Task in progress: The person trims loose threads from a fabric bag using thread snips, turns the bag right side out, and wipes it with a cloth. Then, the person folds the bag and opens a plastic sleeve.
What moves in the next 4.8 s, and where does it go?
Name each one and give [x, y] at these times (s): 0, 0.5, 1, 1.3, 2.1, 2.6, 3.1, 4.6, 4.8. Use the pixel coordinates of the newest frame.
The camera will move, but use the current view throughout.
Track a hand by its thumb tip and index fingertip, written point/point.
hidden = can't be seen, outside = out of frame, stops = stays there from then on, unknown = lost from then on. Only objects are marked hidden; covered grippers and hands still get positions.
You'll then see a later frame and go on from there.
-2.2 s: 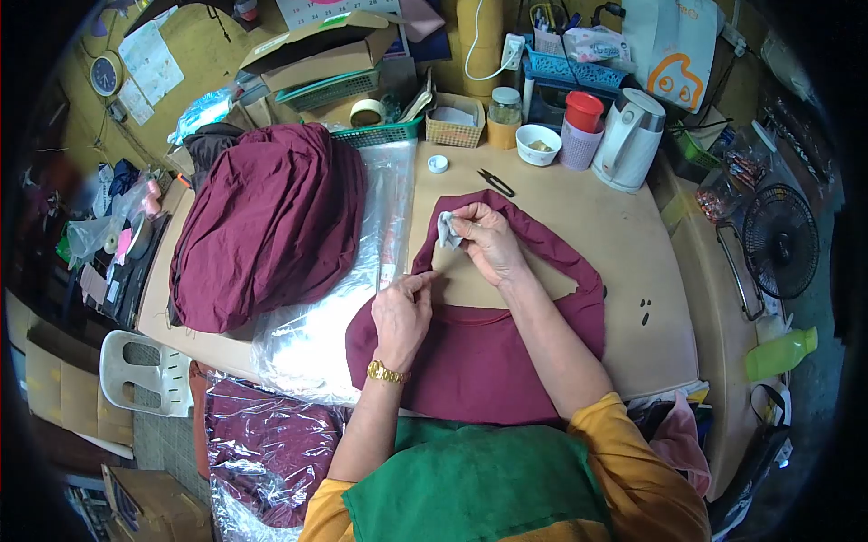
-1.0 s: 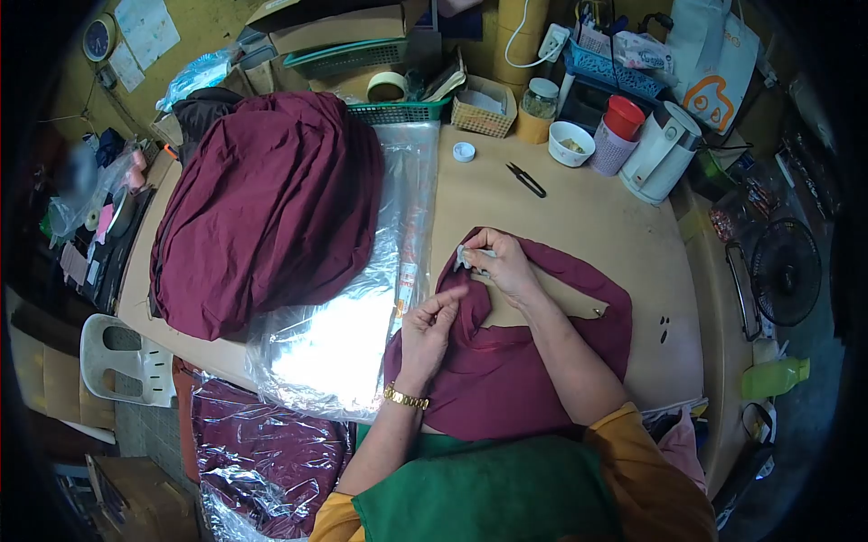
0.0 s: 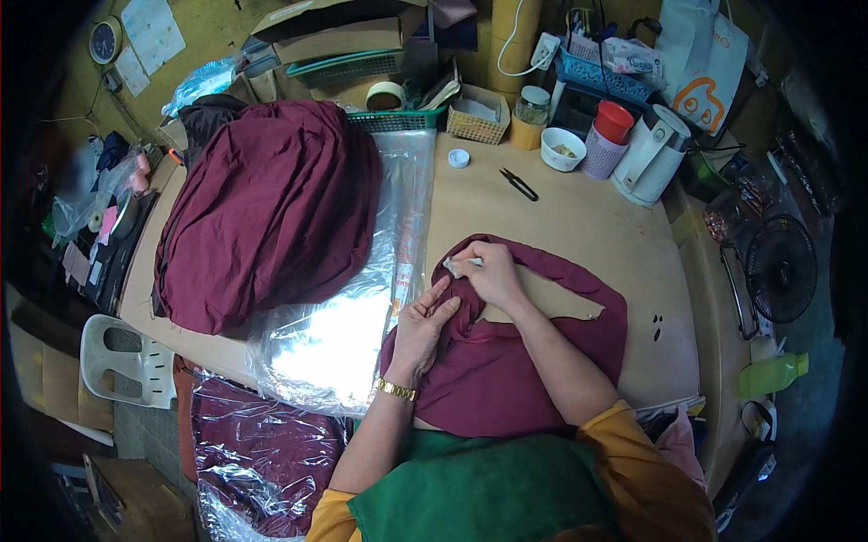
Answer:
maroon fabric shoulder bag: [486, 381] [485, 385] [487, 383] [486, 384] [485, 388] [508, 380] [459, 373] [420, 376] [419, 375]
small white wiping cloth: [453, 267] [453, 298] [453, 284] [460, 283] [448, 302] [509, 246] [565, 192] [508, 299] [515, 278]
left hand: [454, 312]/[450, 280] [450, 311]/[443, 280] [448, 314]/[442, 280] [448, 314]/[442, 279] [446, 324]/[439, 281] [552, 337]/[561, 312] [533, 333]/[540, 294] [501, 353]/[509, 323] [501, 353]/[506, 320]
right hand: [457, 265]/[454, 261] [452, 297]/[458, 295] [461, 286]/[465, 288] [464, 288]/[470, 290] [455, 299]/[460, 300] [557, 278]/[557, 277] [555, 192]/[553, 190] [518, 294]/[516, 296] [527, 281]/[525, 282]

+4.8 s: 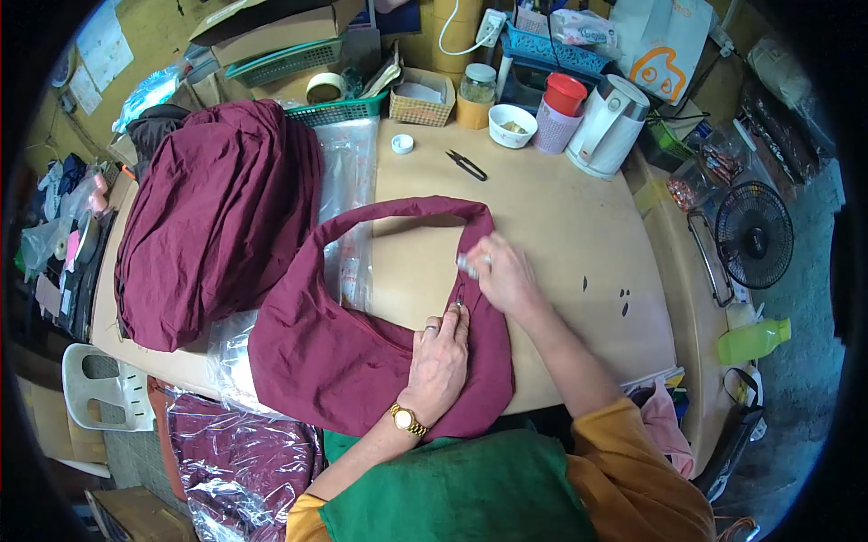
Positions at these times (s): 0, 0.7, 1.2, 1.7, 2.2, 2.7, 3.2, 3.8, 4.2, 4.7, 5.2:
small white wiping cloth: [465, 263] [466, 252] [448, 281] [453, 257] [461, 279] [464, 269] [464, 274] [461, 285] [474, 251] [528, 233] [528, 233]
right hand: [478, 265]/[476, 266] [471, 261]/[469, 259] [461, 271]/[460, 273] [458, 265]/[458, 267] [470, 269]/[470, 274] [473, 276]/[471, 278] [473, 270]/[470, 275] [463, 280]/[464, 282] [475, 257]/[470, 250] [477, 259]/[477, 251] [469, 258]/[472, 259]

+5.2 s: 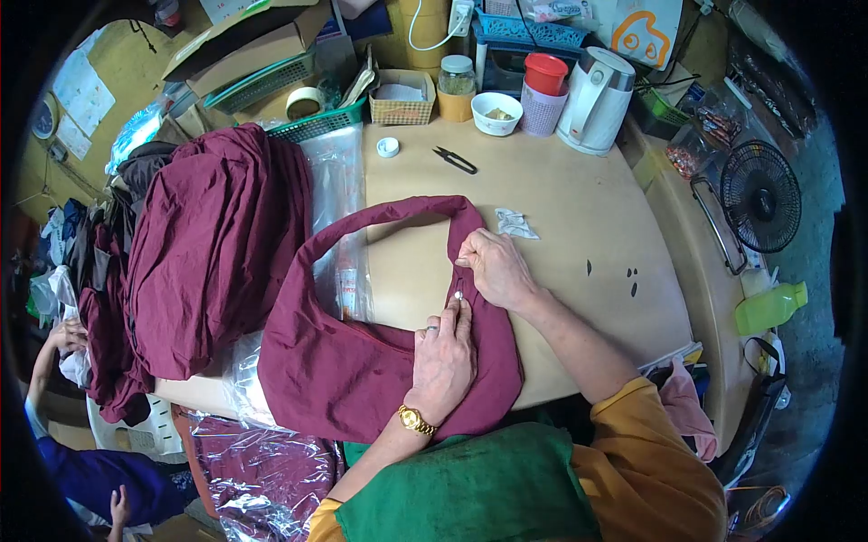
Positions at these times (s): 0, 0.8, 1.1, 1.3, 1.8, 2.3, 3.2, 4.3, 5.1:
black thread snips: [456, 160] [451, 158] [465, 161] [478, 230] [474, 278] [508, 213] hidden [516, 183] [516, 183]
small white bowl: [496, 114] [496, 114] [496, 114] [496, 114] [496, 114] [496, 114] [495, 112] [448, 257] [733, 363]
yellowish-brown food scraps: [496, 114] [496, 114] [496, 114] [496, 114] [496, 114] [496, 114] [497, 114] [405, 278] [460, 273]
left hand: [464, 339]/[463, 302] [446, 270]/[450, 278] [446, 270]/[449, 277] [446, 270]/[450, 276] [447, 270]/[449, 278] [409, 254]/[418, 268] [428, 259]/[424, 251] [380, 253]/[417, 240] [475, 280]/[459, 244]
right hand: [463, 256]/[467, 256] [456, 166]/[463, 161] [479, 163]/[478, 163] [483, 232]/[486, 219] [478, 289]/[495, 275] [500, 225]/[518, 227] [488, 153]/[491, 137] [493, 241]/[478, 246] [728, 367]/[743, 355]

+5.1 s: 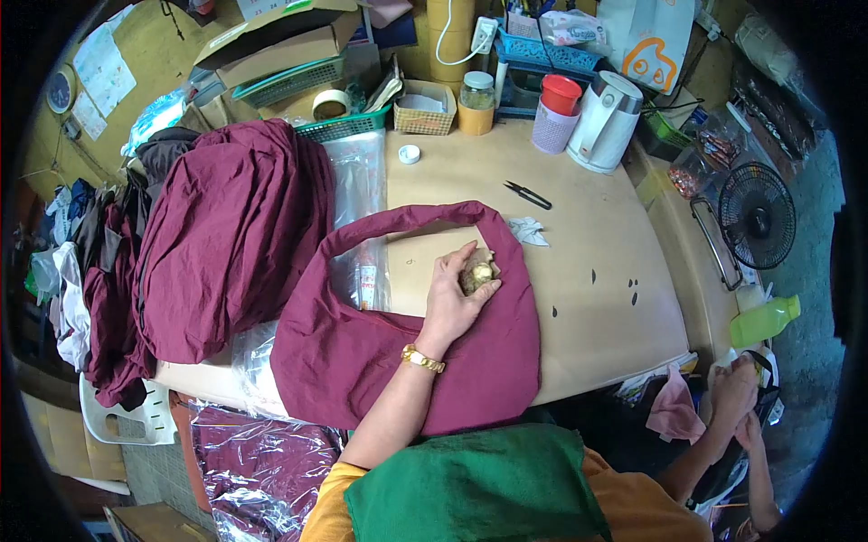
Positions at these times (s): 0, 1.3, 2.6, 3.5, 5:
maroon fabric shoulder bag: [400, 374] [400, 374] [415, 370] [433, 375] [451, 377]
small white wiping cloth: [528, 232] [528, 232] [528, 232] [526, 233] [500, 276]
yellowish-brown food scraps: [477, 274] [497, 152] [458, 140] stops
left hand: [491, 281]/[477, 247] [447, 251]/[449, 244] [481, 372]/[474, 333] [439, 382]/[414, 337] [466, 350]/[448, 308]
right hand: [723, 372]/[736, 361] [483, 174]/[481, 163] [509, 345]/[508, 293] [537, 238]/[535, 225] [493, 275]/[496, 268]

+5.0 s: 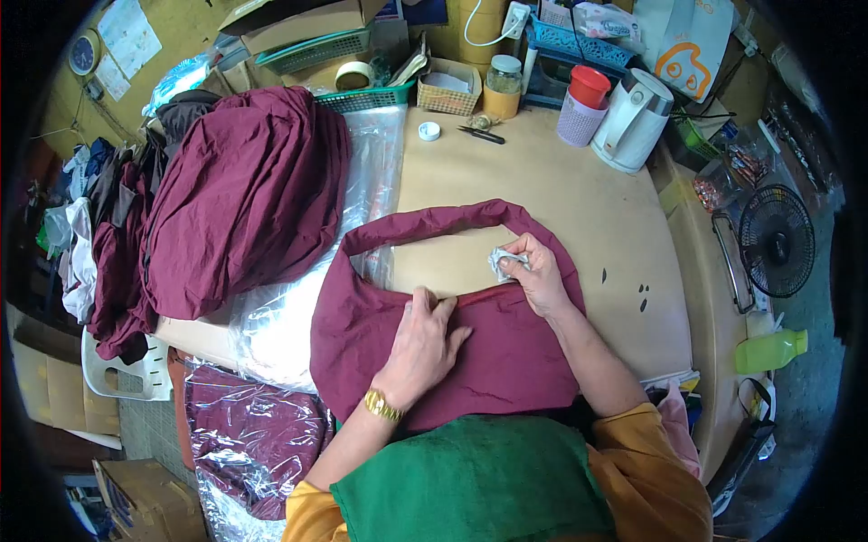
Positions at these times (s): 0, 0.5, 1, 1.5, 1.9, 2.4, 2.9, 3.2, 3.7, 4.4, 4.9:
maroon fabric shoulder bag: [445, 360] [448, 365] [447, 364] [446, 363] [446, 364] [445, 364] [452, 353] [440, 341] [456, 345] [464, 293] [461, 191]
small white wiping cloth: [507, 263] [458, 304] [464, 301] [438, 309] [453, 307] [473, 303] [457, 149] [474, 156] stops
left hand: [463, 334]/[450, 289] [458, 354]/[448, 318] [455, 356]/[447, 318] [453, 356]/[447, 318] [453, 356]/[447, 318] [454, 355]/[447, 318] [456, 348]/[467, 302] [399, 297]/[377, 254] [372, 437]/[380, 375] [367, 370]/[372, 365] [304, 208]/[308, 203]
right hand: [500, 261]/[504, 254] [474, 299]/[467, 301] [473, 303]/[459, 305] [455, 311]/[450, 310] [465, 310]/[459, 310] [483, 303]/[474, 307] [465, 168]/[459, 150] [479, 310]/[480, 269] [569, 380]/[569, 351] [573, 346]/[574, 342] [584, 194]/[596, 185]

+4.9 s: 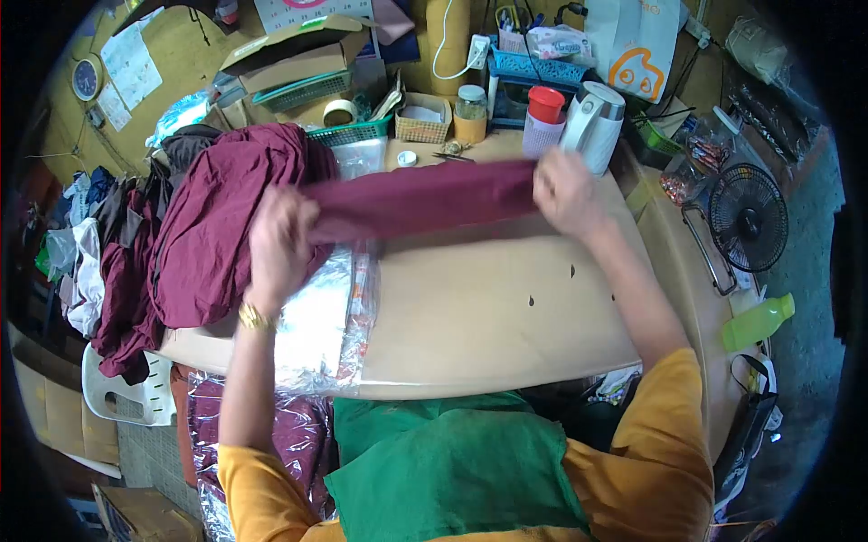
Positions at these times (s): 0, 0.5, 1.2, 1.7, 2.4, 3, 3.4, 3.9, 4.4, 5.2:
maroon fabric shoulder bag: [427, 199] [427, 147] [452, 302] [458, 325] [452, 330] [451, 306] [442, 294] [446, 284] [454, 285] [453, 292]
left hand: [303, 218]/[306, 214] [253, 140]/[252, 144] [421, 266]/[416, 248] [356, 250]/[347, 228] [328, 303]/[329, 285] [423, 316]/[412, 275] [372, 350]/[374, 332] [441, 333]/[433, 315] [387, 337]/[392, 329] [386, 294]/[393, 275]
right hand: [533, 193]/[543, 184] [569, 90]/[555, 81] [485, 255]/[491, 234] [535, 226]/[539, 210] [576, 272]/[574, 260] [485, 307]/[491, 260] [493, 288]/[498, 250] [484, 328]/[482, 313] [539, 321]/[536, 312] [489, 267]/[491, 251]

